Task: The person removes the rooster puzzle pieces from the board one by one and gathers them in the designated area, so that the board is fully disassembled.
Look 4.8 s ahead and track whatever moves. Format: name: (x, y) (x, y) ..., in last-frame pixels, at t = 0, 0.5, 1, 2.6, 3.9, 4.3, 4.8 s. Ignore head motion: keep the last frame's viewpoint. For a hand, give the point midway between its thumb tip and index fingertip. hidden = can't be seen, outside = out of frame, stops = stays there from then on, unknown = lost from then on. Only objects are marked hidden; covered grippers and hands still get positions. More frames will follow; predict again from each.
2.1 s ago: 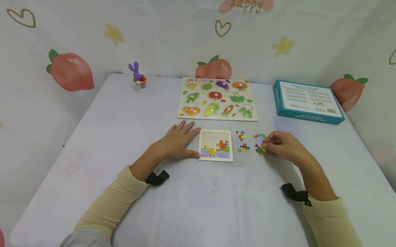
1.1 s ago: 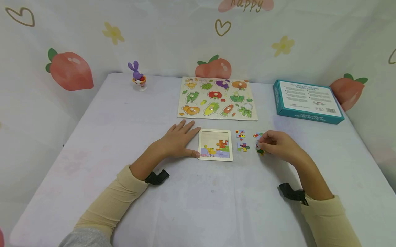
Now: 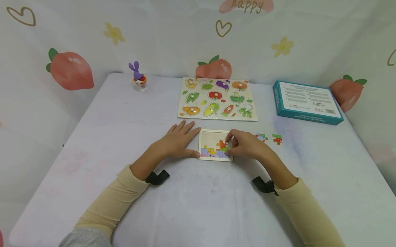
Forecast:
orange puzzle piece with green corner: (222, 145) (223, 145) (223, 147) (239, 144) (274, 148) (278, 152) (277, 152)
right hand: (225, 149) (226, 149) (227, 149) (243, 143) (278, 147) (283, 150) (282, 149)

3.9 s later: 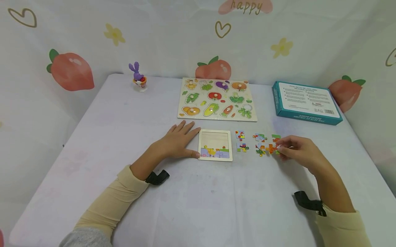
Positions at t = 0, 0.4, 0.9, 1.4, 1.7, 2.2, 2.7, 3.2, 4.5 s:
right hand: (277, 147) (282, 150) (282, 149) (265, 145) (246, 145) (217, 148) (206, 151) (206, 150) (206, 146)

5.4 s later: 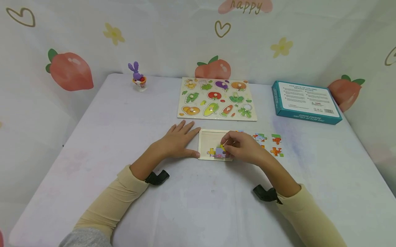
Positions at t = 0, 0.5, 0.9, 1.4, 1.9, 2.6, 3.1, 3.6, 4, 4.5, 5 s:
purple and yellow corner puzzle piece: (220, 151) (234, 154) (243, 160) (242, 161) stops
right hand: (222, 148) (237, 151) (245, 157) (244, 157) (244, 158) (222, 151) (218, 151) (218, 151) (217, 153) (217, 155) (223, 154)

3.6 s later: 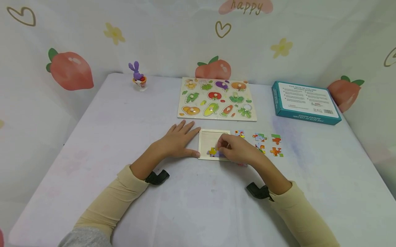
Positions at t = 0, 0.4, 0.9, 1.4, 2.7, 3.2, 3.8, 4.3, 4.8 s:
yellow and purple edge puzzle piece: (213, 152) (213, 153) (213, 154) (218, 152) (256, 159) (262, 163) stops
right hand: (218, 151) (217, 153) (217, 155) (223, 153) (260, 158) (264, 161) (262, 160) (237, 154) (222, 153)

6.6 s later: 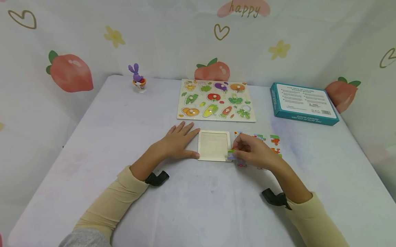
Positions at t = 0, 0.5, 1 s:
purple and green corner puzzle piece: (231, 156) (250, 157) hidden
right hand: (234, 152) (251, 155) unknown

